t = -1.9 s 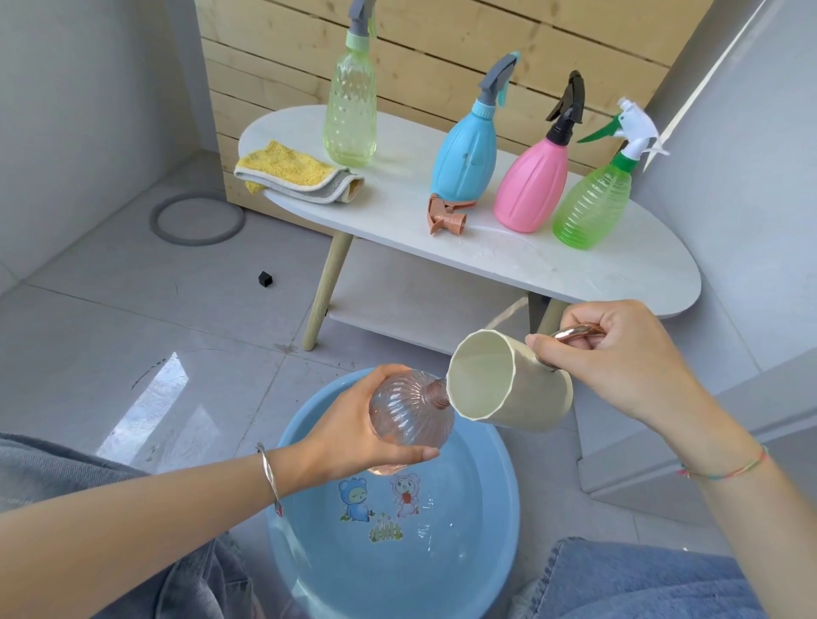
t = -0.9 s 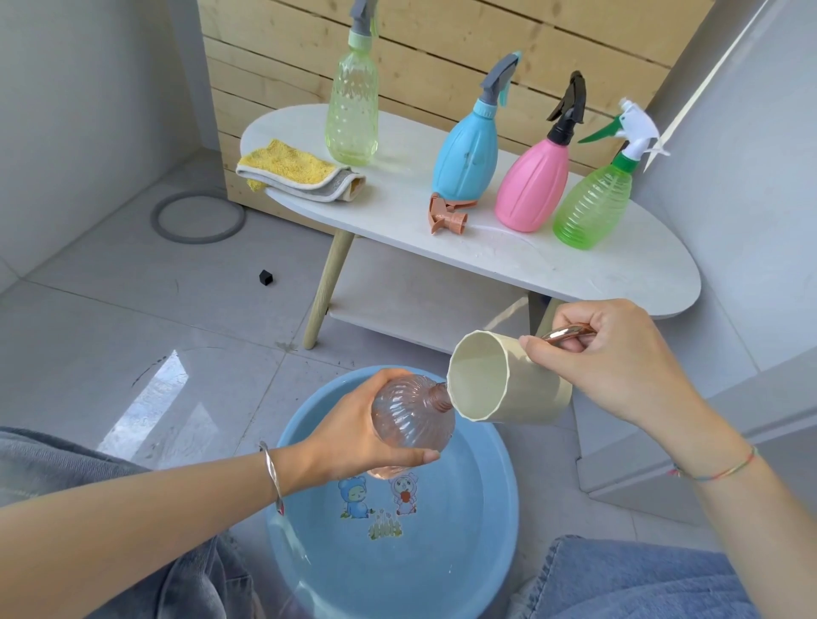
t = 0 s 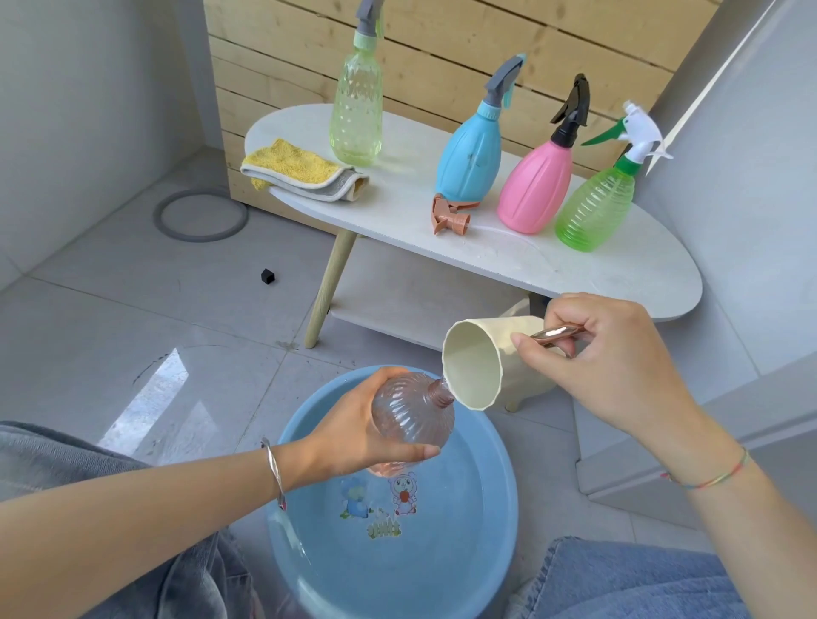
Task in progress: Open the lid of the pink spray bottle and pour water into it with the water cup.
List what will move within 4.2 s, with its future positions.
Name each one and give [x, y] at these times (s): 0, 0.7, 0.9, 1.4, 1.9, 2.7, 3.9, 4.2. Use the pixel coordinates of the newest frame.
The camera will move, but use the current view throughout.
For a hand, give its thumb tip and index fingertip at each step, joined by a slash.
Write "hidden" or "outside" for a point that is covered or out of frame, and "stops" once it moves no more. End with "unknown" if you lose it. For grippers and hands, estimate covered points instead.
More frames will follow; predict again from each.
cream mug with metal ring handle: [499, 362] [491, 345] [486, 344] [479, 344] [495, 373] [433, 527] [472, 407] [504, 360]
clear pink ribbed bottle: [411, 413] [409, 413] [408, 412] [407, 410] [401, 394] [393, 408] [386, 367] [391, 376]
left hand: [437, 451]/[419, 378] [436, 450]/[415, 377] [437, 448]/[415, 376] [435, 443]/[415, 374] [429, 428]/[403, 360] [421, 438]/[397, 370] [408, 388]/[385, 336] [421, 403]/[393, 341]
right hand: [515, 338]/[575, 354] [509, 333]/[555, 355] [503, 338]/[549, 357] [492, 342]/[536, 366] [526, 352]/[565, 383] [443, 500]/[463, 523] [511, 381]/[527, 420] [554, 340]/[586, 373]

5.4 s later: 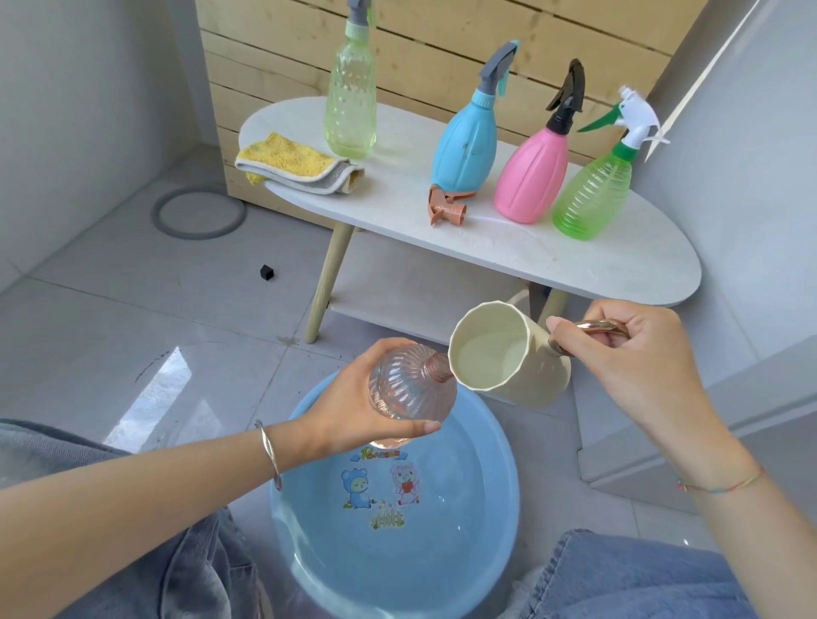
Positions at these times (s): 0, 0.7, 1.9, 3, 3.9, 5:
cream mug with metal ring handle: [507, 354] [504, 362] [494, 364] [482, 354] [529, 298] [574, 187]
clear pink ribbed bottle: [411, 387] [410, 394] [411, 402] [409, 403] [422, 354] [449, 337]
left hand: [438, 426]/[419, 349] [436, 435]/[418, 358] [436, 440]/[418, 366] [435, 442]/[418, 368] [450, 390]/[427, 320] [480, 367]/[453, 298]
right hand: [546, 319]/[580, 349] [535, 326]/[587, 358] [527, 329]/[567, 356] [514, 328]/[558, 355] [569, 285]/[591, 322] [569, 241]/[607, 283]

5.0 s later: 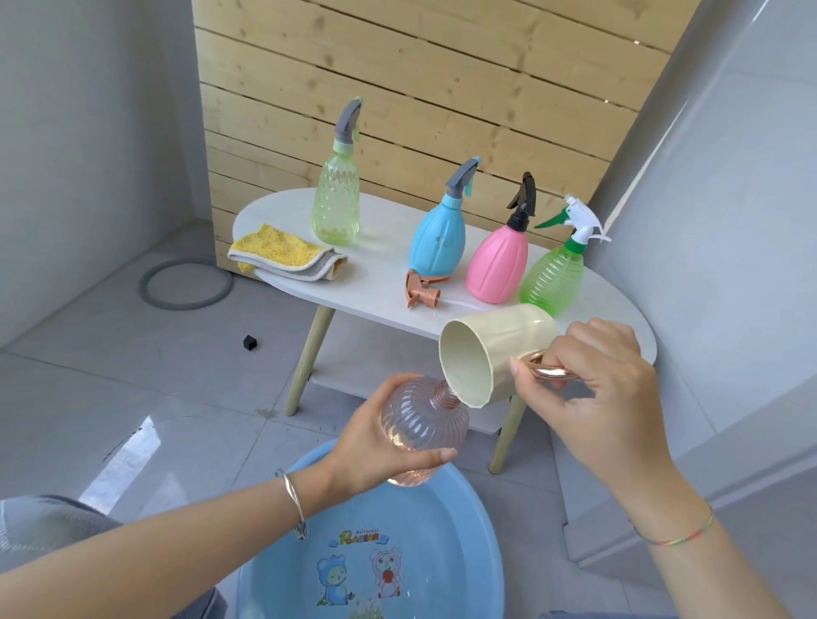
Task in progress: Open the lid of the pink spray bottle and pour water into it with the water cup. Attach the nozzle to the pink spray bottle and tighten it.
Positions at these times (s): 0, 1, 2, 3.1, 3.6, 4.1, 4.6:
cream mug with metal ring handle: [495, 354] [578, 299] [610, 316] [601, 240] stops
clear pink ribbed bottle: [424, 422] [439, 363] [491, 321] [379, 254] [407, 265] [428, 281] [433, 281]
salmon pink spray nozzle with tube: [421, 291] [421, 291] [421, 291] [419, 284] [530, 159] [535, 117] [500, 120]
left hand: [453, 454]/[427, 383] [471, 391]/[442, 327] [525, 338]/[490, 283] [410, 260]/[371, 224] [437, 275]/[405, 239] [457, 292]/[428, 257] [461, 292]/[431, 257]
right hand: [521, 346]/[556, 382] [626, 315]/[642, 341] [628, 334]/[620, 353] [417, 287]/[421, 281] [521, 177]/[516, 165] [522, 136]/[520, 125] [485, 141]/[485, 133]

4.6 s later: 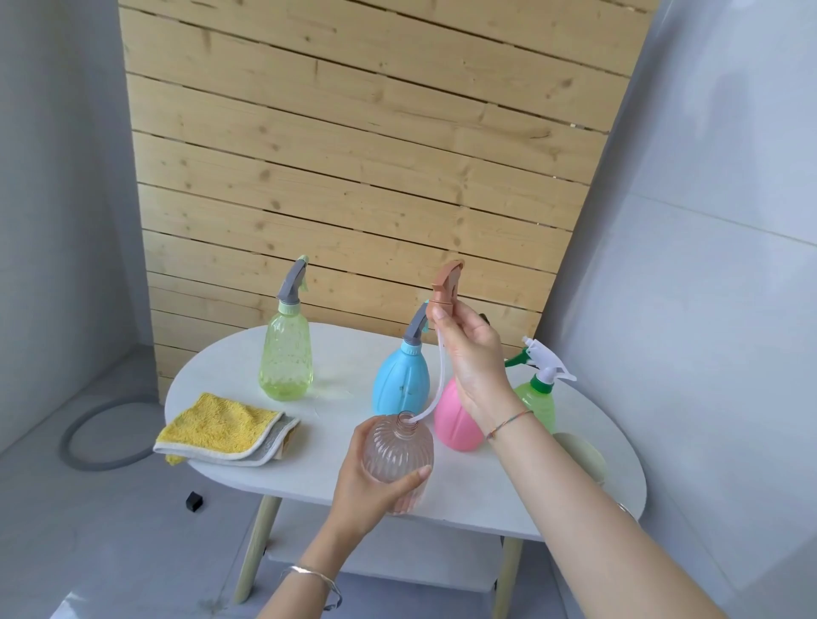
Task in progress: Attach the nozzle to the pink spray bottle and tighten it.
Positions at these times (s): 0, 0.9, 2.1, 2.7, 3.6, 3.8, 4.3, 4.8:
clear pink ribbed bottle: [397, 458] [403, 452] [401, 460] [401, 460] [393, 455] [391, 455] [383, 447] [326, 384]
salmon pink spray nozzle with tube: [447, 286] [426, 387] [422, 390] [418, 396] [415, 388] [415, 388] [398, 376] [336, 313]
left hand: [429, 474]/[393, 423] [431, 469]/[396, 414] [440, 355]/[450, 381] [443, 362]/[440, 382] [397, 474]/[392, 414] [398, 472]/[391, 413] [387, 475]/[375, 404] [343, 411]/[304, 358]
right hand: [435, 310]/[434, 297] [405, 425]/[407, 399] [408, 415]/[403, 403] [397, 417]/[407, 402] [392, 416]/[388, 402] [391, 417]/[390, 406] [379, 403]/[379, 395] [318, 337]/[317, 327]

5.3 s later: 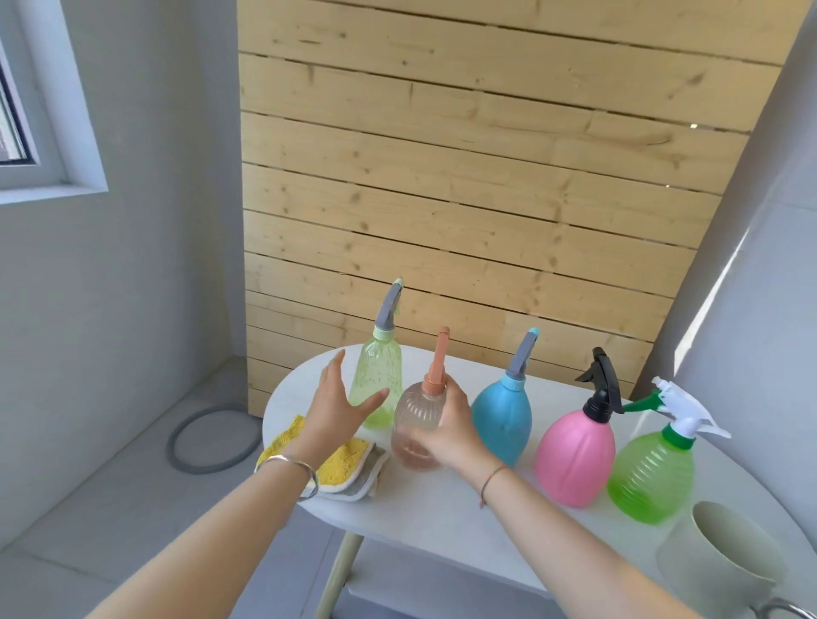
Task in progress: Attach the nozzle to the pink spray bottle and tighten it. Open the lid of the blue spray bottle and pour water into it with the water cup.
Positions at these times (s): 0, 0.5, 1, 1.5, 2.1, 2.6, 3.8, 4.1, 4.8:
clear pink ribbed bottle: [419, 424] [427, 403] [428, 400] stops
salmon pink spray nozzle with tube: [438, 360] [446, 344] stops
blue spray bottle body: [503, 419] [503, 419] [503, 419] [499, 423] [573, 493] [678, 601] [631, 543] [552, 572] [471, 535]
grey and blue spray nozzle with tube: [522, 355] [522, 355] [522, 355] [526, 355] [594, 353] [644, 354] [605, 313] [695, 253] [496, 487]
left hand: [387, 388]/[342, 347] [388, 389]/[365, 353] [390, 388]/[365, 349] [437, 385]/[403, 347] [607, 505]/[536, 417] [663, 533]/[586, 458] [620, 474]/[605, 462] [563, 540]/[529, 465] [477, 519]/[451, 469]
right hand: [401, 422]/[431, 379] [416, 406]/[450, 364] [417, 403]/[451, 362] [494, 388]/[531, 380] [560, 384]/[555, 372] [654, 398]/[602, 378] [632, 355]/[607, 340] [693, 292]/[688, 275] [508, 499]/[503, 484]

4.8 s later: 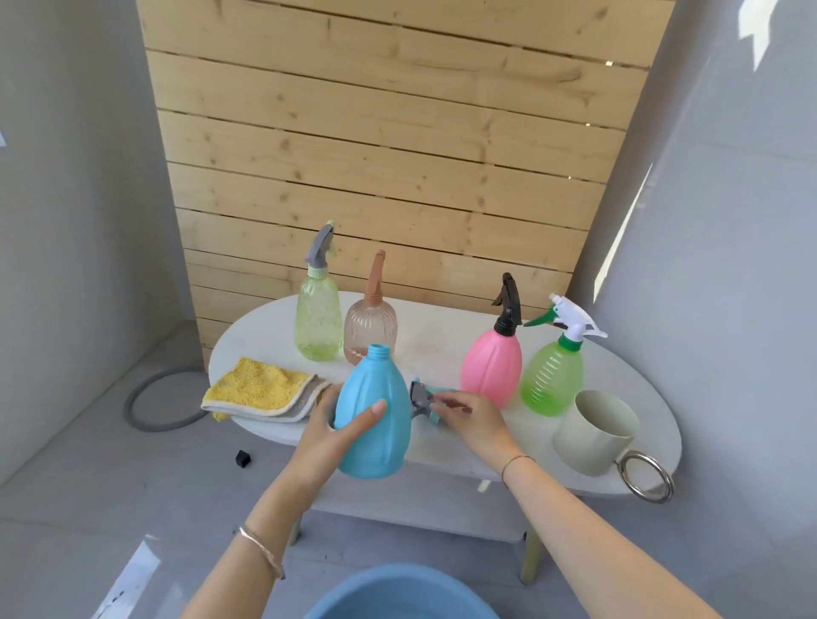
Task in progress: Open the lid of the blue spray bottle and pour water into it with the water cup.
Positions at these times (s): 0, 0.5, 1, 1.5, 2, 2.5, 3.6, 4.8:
cream mug with metal ring handle: [595, 433] [595, 433] [646, 430] outside outside outside [487, 590] outside
blue spray bottle body: [373, 416] [440, 461] [443, 528] [387, 599] outside outside [371, 601] outside
left hand: [382, 407]/[371, 379] [464, 474]/[437, 422] [484, 563]/[440, 475] outside/[396, 569] outside/[350, 607] outside/[353, 594] outside/[373, 570] outside/[395, 606]
right hand: [432, 407]/[429, 397] [642, 435]/[654, 423] [705, 473]/[714, 499] outside outside outside [544, 554]/[567, 587] [519, 587]/[548, 610]

